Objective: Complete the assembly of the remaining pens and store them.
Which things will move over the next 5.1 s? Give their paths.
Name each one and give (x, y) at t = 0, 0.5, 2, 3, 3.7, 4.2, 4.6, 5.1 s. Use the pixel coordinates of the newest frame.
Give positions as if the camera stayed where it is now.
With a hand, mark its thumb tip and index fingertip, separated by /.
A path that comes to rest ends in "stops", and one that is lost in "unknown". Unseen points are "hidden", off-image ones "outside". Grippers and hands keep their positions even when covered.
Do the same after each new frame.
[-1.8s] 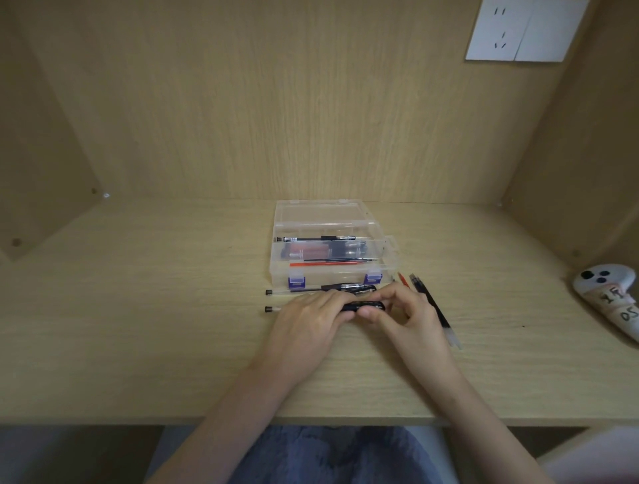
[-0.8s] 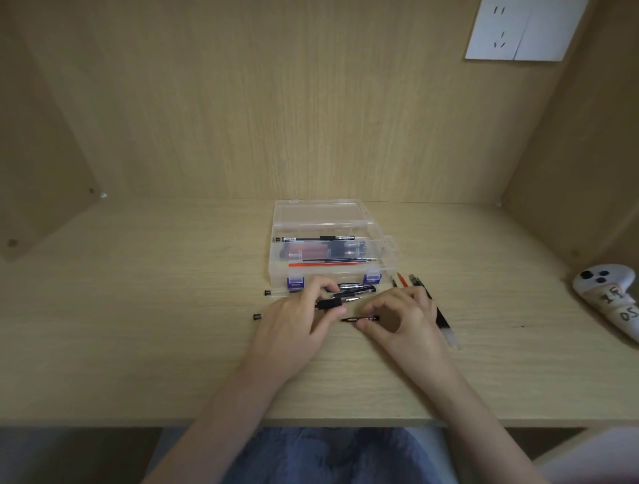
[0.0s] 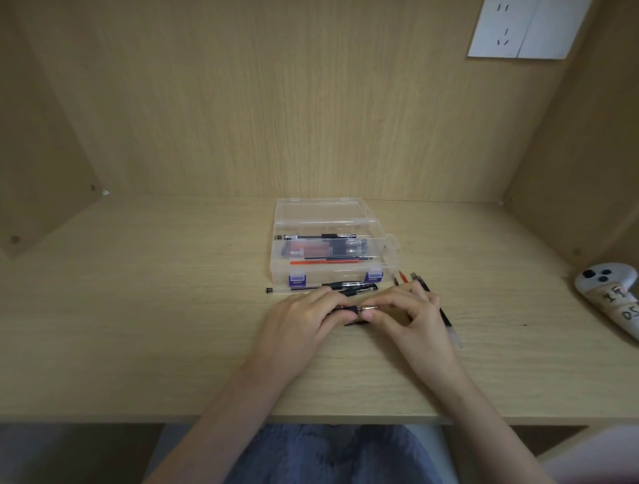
clear gel pen with black grip: (336, 309) (336, 308) (333, 307) (333, 304) (332, 304) (329, 304) stops
used black ink refill: hidden hidden hidden (366, 297) (427, 303) (404, 295) hidden hidden
left hand: (357, 311)/(352, 305) (355, 307)/(349, 299) (352, 314)/(345, 303) (352, 307)/(347, 298) (350, 306)/(345, 298) stops
right hand: (359, 314)/(360, 307) (362, 310)/(362, 297) (367, 306)/(365, 297) (372, 300)/(365, 289) (408, 242)/(414, 263) (383, 232)/(379, 239) (338, 248)/(354, 266) (340, 250)/(349, 265)

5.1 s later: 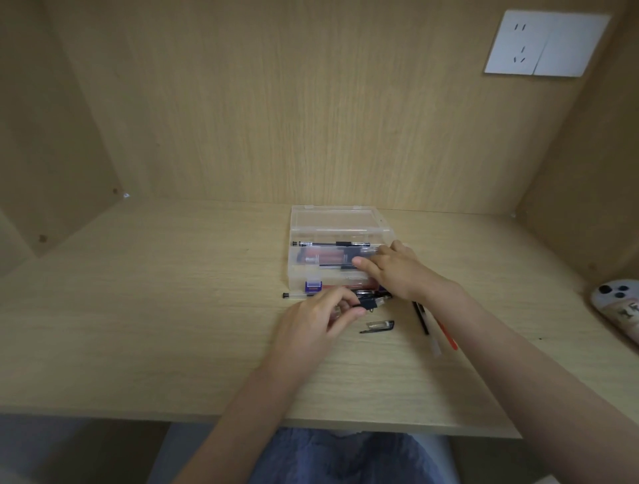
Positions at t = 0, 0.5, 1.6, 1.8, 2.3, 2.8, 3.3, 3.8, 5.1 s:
clear gel pen with black grip: (344, 307) (345, 309) (334, 300) (336, 300) (335, 302) (334, 302) (332, 302) (333, 302) (336, 304)
silver pen tip cone: hidden hidden (371, 309) (371, 309) (371, 309) (371, 309) (371, 309) hidden (381, 295)
red ink refill: (342, 284) (342, 284) (415, 270) (406, 272) (406, 272) (405, 276) (333, 305) stops
left hand: (366, 310)/(358, 304) (367, 311)/(359, 304) (353, 299)/(347, 292) (354, 299)/(348, 292) (354, 301)/(349, 292) (352, 301)/(347, 294) (353, 298)/(344, 291) (354, 300)/(344, 293) (357, 309)/(352, 296)
right hand: (355, 258)/(363, 273) (353, 262)/(364, 271) (442, 247)/(430, 249) (439, 246)/(427, 249) (442, 247)/(429, 250) (439, 250)/(426, 255) (376, 297)/(374, 301) (362, 301)/(372, 304) (373, 298)/(371, 293)

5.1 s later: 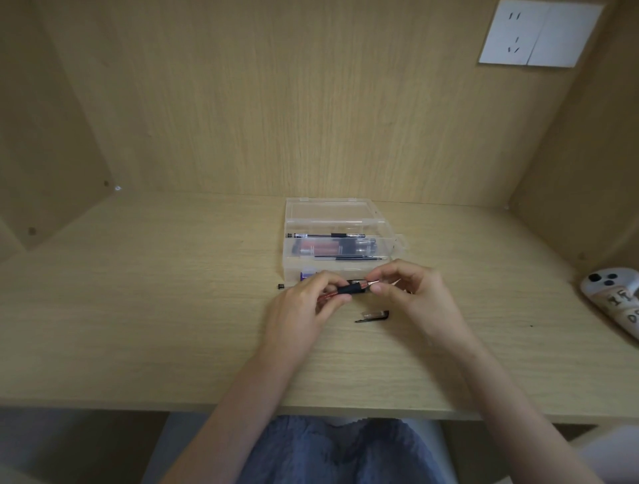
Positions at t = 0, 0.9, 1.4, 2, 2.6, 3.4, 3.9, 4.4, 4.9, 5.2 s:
clear gel pen with black grip: (332, 293) (332, 296) (333, 296) (333, 295) (331, 295) (336, 296) (339, 297) (327, 222) hidden hidden
clear pen cap with black clip: (373, 316) (373, 316) (373, 316) (373, 316) (370, 313) (377, 291) (376, 294) (357, 221) hidden hidden
left hand: (352, 299)/(347, 285) (351, 301)/(351, 288) (352, 300)/(352, 286) (351, 300)/(352, 288) (349, 296)/(351, 285) (352, 304)/(352, 289) (354, 304)/(355, 290) (332, 224)/(343, 217) (356, 244)/(365, 241) (348, 302)/(354, 289)
right hand: (368, 287)/(366, 282) (372, 283)/(368, 302) (365, 291)/(364, 287) (368, 288)/(369, 294) (375, 314)/(372, 307) (369, 293)/(363, 287) (369, 296)/(362, 287) (382, 283)/(369, 289) (386, 281)/(373, 290) (389, 279)/(376, 287)

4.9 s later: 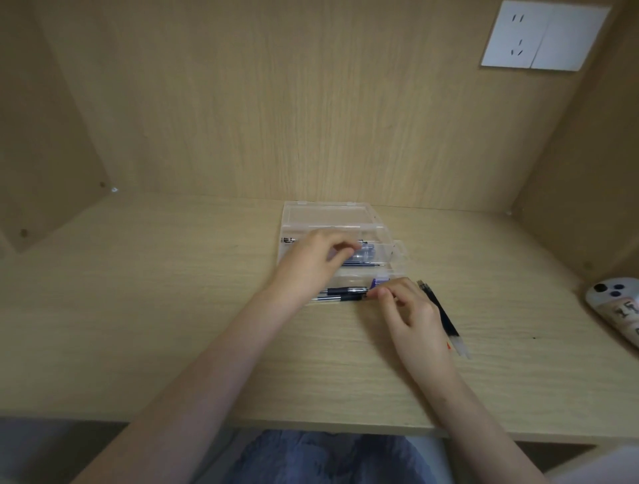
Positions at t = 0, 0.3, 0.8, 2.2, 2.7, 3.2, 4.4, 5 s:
clear gel pen with black grip: (329, 298) (329, 298) (345, 300) (340, 315) (328, 318) (323, 307) (336, 315) (336, 322)
clear pen cap with black clip: hidden (365, 296) (366, 297) (365, 307) (364, 312) (356, 318) hidden hidden
silver pen tip cone: hidden hidden hidden hidden hidden (344, 299) (359, 315) (357, 318)
left hand: (352, 250)/(362, 247) (343, 310)/(349, 297) (341, 310)/(340, 292) (357, 308)/(356, 299) (358, 309)/(350, 311) (341, 308)/(335, 290) (356, 317)/(350, 308) (352, 314)/(353, 312)
right hand: (382, 290)/(369, 299) (385, 287)/(372, 296) (384, 290)/(371, 297) (356, 315)/(357, 303) (357, 318)/(360, 310) (348, 323)/(353, 306) (356, 317)/(360, 315) (357, 316)/(359, 318)

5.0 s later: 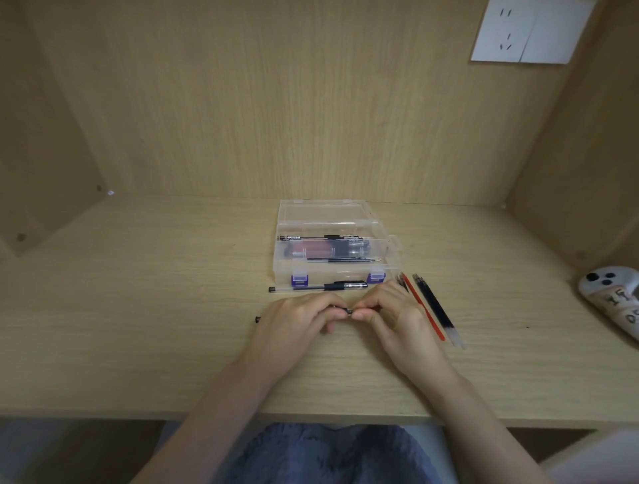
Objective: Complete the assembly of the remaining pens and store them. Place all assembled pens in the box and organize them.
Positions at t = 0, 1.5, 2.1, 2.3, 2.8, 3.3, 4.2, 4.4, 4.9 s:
clear gel pen with black grip: (327, 312) (332, 301) (330, 301) (330, 302) (320, 291) (320, 294) (324, 301) stops
silver pen tip cone: (352, 312) (363, 300) (359, 301) (363, 300) (376, 295) (363, 307) (385, 324) stops
used black ink refill: hidden hidden hidden hidden hidden hidden (353, 294) (354, 288) (439, 282)
left hand: (347, 308)/(348, 307) (338, 303)/(342, 293) (341, 305)/(346, 293) (340, 305)/(345, 293) (332, 294)/(335, 283) (330, 297)/(336, 284) (342, 303)/(345, 290) stops
right hand: (352, 309)/(354, 312) (355, 309)/(357, 294) (359, 301)/(356, 296) (356, 306)/(356, 293) (365, 298)/(366, 295) (364, 308)/(355, 297) (361, 297)/(358, 289) (368, 288)/(365, 284) (434, 235)/(433, 244)

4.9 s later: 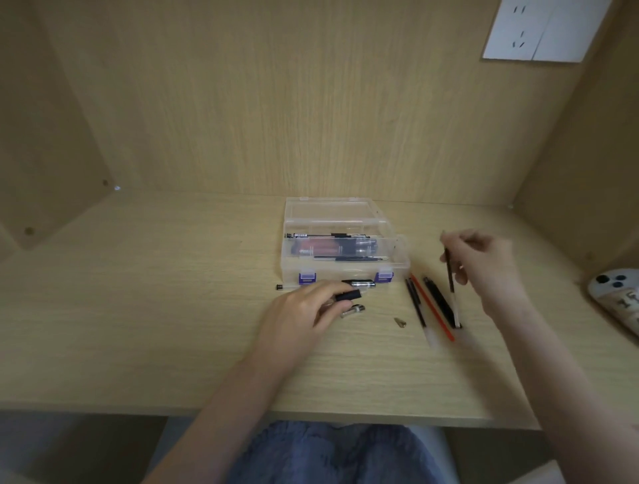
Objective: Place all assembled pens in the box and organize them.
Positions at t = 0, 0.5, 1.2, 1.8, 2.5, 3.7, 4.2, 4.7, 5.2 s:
silver pen tip cone: (400, 322) (400, 322) (400, 322) (400, 322) (400, 322) (400, 322) (394, 323) (395, 283) (371, 288)
used black ink refill: (451, 282) (441, 310) (441, 310) (441, 310) hidden hidden hidden hidden hidden
black ink refill with clear end: (346, 258) (346, 258) (346, 258) (353, 220) (397, 263) (364, 281) (360, 284) (361, 286) (360, 291)
right hand: (444, 235)/(443, 244) (418, 253)/(413, 259) (374, 254)/(370, 251) (374, 241)/(374, 239) (434, 242)/(423, 246) (376, 287)/(369, 285) (393, 333)/(381, 322) (392, 289)/(392, 280) (367, 294)/(362, 286)

